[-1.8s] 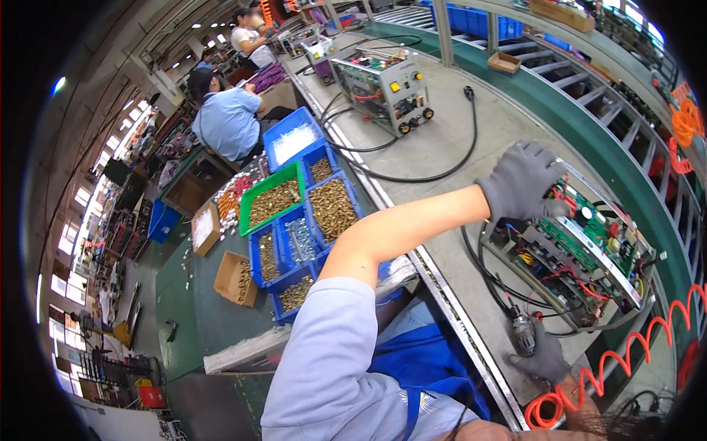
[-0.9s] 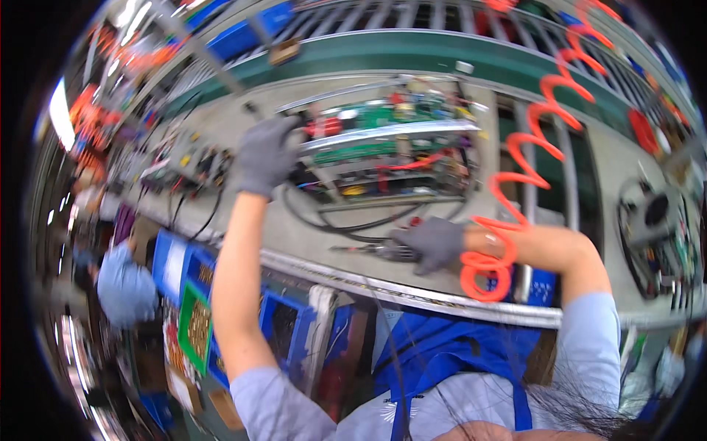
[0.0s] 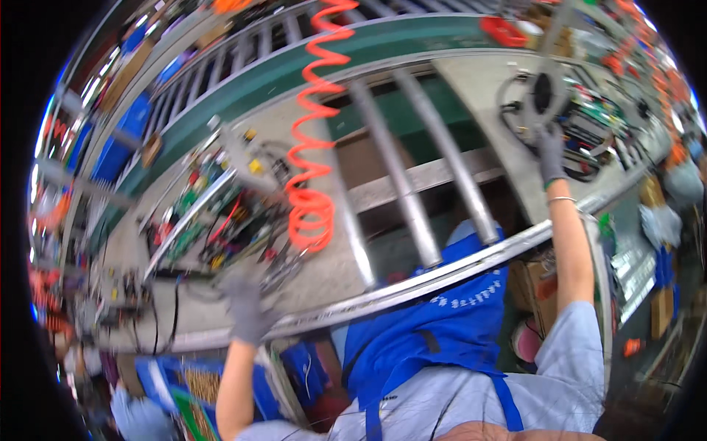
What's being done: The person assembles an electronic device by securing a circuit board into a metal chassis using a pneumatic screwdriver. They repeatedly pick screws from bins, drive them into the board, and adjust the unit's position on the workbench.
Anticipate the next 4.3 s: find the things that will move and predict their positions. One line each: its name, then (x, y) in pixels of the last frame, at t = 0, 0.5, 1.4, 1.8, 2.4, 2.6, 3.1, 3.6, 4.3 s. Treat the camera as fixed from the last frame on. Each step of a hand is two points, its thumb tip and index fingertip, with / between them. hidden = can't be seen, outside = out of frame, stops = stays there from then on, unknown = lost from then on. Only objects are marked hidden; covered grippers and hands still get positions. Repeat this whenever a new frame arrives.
open metal chassis with green circuit board and fan: (574, 116) (554, 115) (467, 151) (467, 151) (440, 136) (445, 145) (454, 183) (376, 180) (394, 176)
pneumatic screwdriver on orange coiled hose: (276, 276) (273, 275) (278, 293) (608, 241) (564, 176) (562, 176) (558, 177) (552, 178) (552, 178)
grey work pallet board: (530, 132) (515, 132) (439, 169) stops
left hand: (275, 292)/(249, 261) (307, 264)/(290, 245) (291, 291)/(281, 250) (400, 213)/(374, 152) (374, 174)/(363, 170) (375, 178)/(363, 177) (380, 248)/(370, 237) (333, 253)/(324, 239) (463, 136)/(475, 112)
right hand: (537, 126)/(548, 120) (503, 140)/(524, 132) (333, 286)/(344, 221) (547, 233)/(571, 213) (554, 182)/(563, 163) (539, 174)/(543, 173) (523, 213)/(528, 187) (477, 211)/(487, 177) (503, 216)/(526, 177)

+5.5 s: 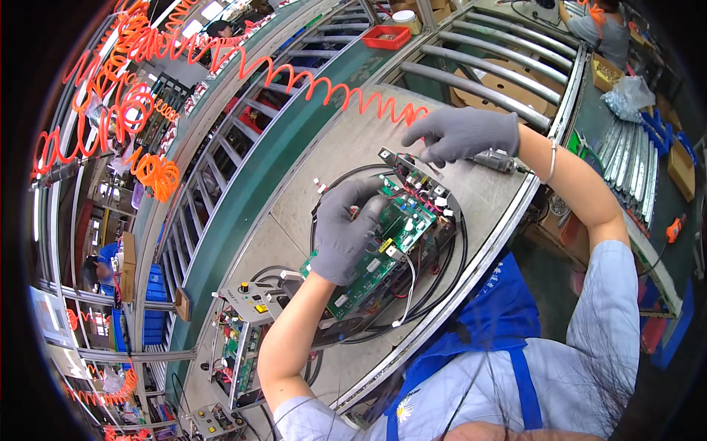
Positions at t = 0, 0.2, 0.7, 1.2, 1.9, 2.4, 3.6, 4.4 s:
left hand: (378, 204)/(378, 182) (377, 204)/(368, 169) (409, 215)/(413, 185) (391, 191)/(386, 176) (387, 189)/(387, 177) (388, 190)/(390, 179) (404, 187)/(426, 181) (411, 196)/(406, 186)
right hand: (415, 155)/(405, 141) (387, 167)/(370, 143) (355, 173)/(353, 169) (360, 166)/(374, 161) (423, 204)/(412, 196) (421, 247)/(426, 233) (436, 223)/(435, 232) (424, 212)/(422, 216)

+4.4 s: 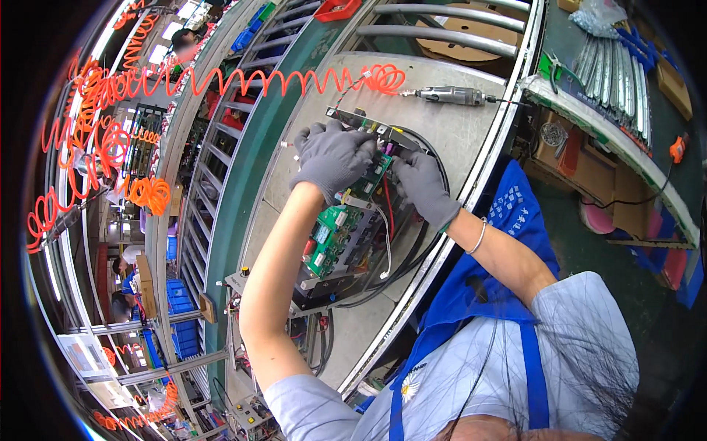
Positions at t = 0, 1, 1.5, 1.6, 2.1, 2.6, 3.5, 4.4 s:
left hand: (369, 147)/(366, 139) (367, 141)/(360, 136) (370, 138)/(366, 132) (372, 141)/(366, 136) (359, 132)/(356, 129) (362, 133)/(358, 127) (350, 142)/(337, 124) (404, 197)/(393, 183)
right hand: (392, 160)/(391, 165) (398, 175)/(398, 155) (405, 166)/(403, 157) (420, 178)/(417, 166) (381, 132)/(374, 114) (363, 138)/(352, 130) (357, 144)/(355, 138) (375, 130)/(375, 123)

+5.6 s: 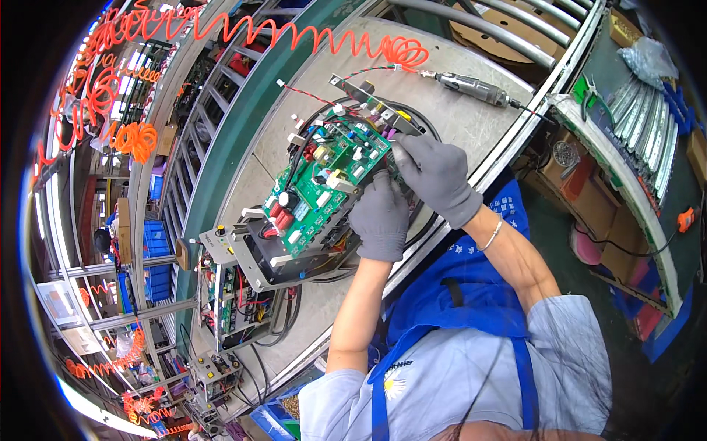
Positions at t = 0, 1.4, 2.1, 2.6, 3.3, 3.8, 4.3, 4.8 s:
open metal chassis with green circuit board and fan: (329, 185) (329, 185) (319, 192) (327, 196) (358, 150) (360, 167) (349, 175) (329, 180)
left hand: (392, 182)/(384, 174) (332, 103)/(334, 105) (311, 227)/(259, 213) (297, 276)/(296, 261) (319, 247)/(317, 248) (319, 226)/(324, 226) (302, 265)/(294, 260) (355, 278)/(334, 262)
right hand: (398, 148)/(403, 146) (321, 78)/(324, 75) (375, 103)/(373, 100) (386, 75)/(388, 82) (398, 35)/(396, 38) (393, 69)/(384, 65) (374, 86)/(373, 81) (631, 127)/(639, 122)

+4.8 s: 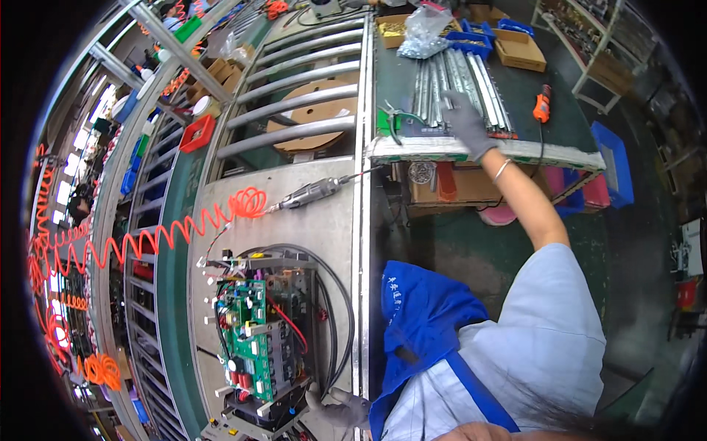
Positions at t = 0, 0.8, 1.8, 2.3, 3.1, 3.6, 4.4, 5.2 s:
long silver metal rail: (486, 90) (495, 85) (336, 322) (330, 394) (273, 375) (271, 373) (250, 359) (253, 353)
long silver metal rail: (493, 90) (498, 85) (337, 322) (334, 392) (334, 404) stops
left hand: (328, 394)/(305, 393) (343, 342)/(325, 335) (389, 325)/(372, 311) (342, 397)/(340, 388) (327, 393)/(311, 382) (318, 382)/(297, 379) (265, 363)/(243, 356) (264, 356)/(245, 350)
right hand: (438, 110)/(442, 98) (515, 107)/(520, 111) (401, 257)/(389, 250) (343, 351)/(329, 355) (322, 322)/(315, 314) (292, 312)/(278, 303) (208, 270)/(196, 258) (285, 235)/(278, 233)

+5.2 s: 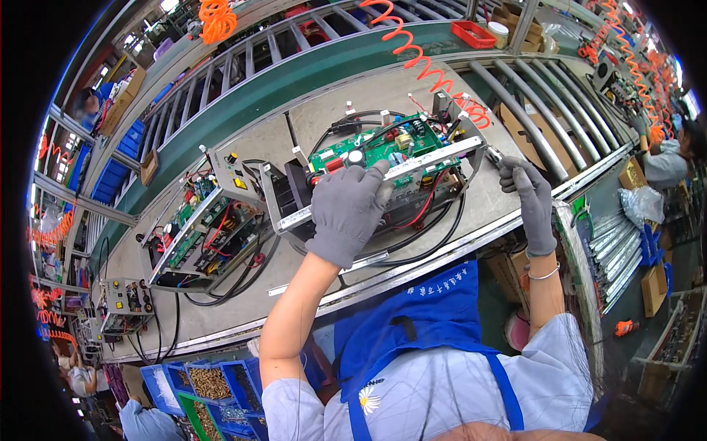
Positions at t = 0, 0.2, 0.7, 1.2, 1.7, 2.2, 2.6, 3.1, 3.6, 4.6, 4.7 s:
handful of small brass standoffs: hidden hidden hidden (208, 381) (198, 394) (302, 328) (364, 284) (345, 267) (335, 225) (323, 216) (326, 215)
left hand: (387, 188)/(384, 165) (392, 186)/(386, 157) (326, 291)/(305, 274) (212, 384)/(207, 378) (194, 389)/(199, 386) (289, 322)/(312, 329) (353, 256)/(376, 266) (331, 251)/(354, 252) (309, 244)/(326, 242) (341, 193)/(331, 198) (342, 192)/(332, 197)
right hand: (517, 170)/(504, 161) (509, 173)/(496, 163) (416, 253)/(406, 245) (342, 288)/(339, 282) (347, 266)/(345, 262) (310, 312)/(299, 303) (366, 260)/(354, 262) (349, 268)/(346, 252) (337, 238)/(341, 221) (319, 228)/(329, 222) (322, 226)/(333, 222)

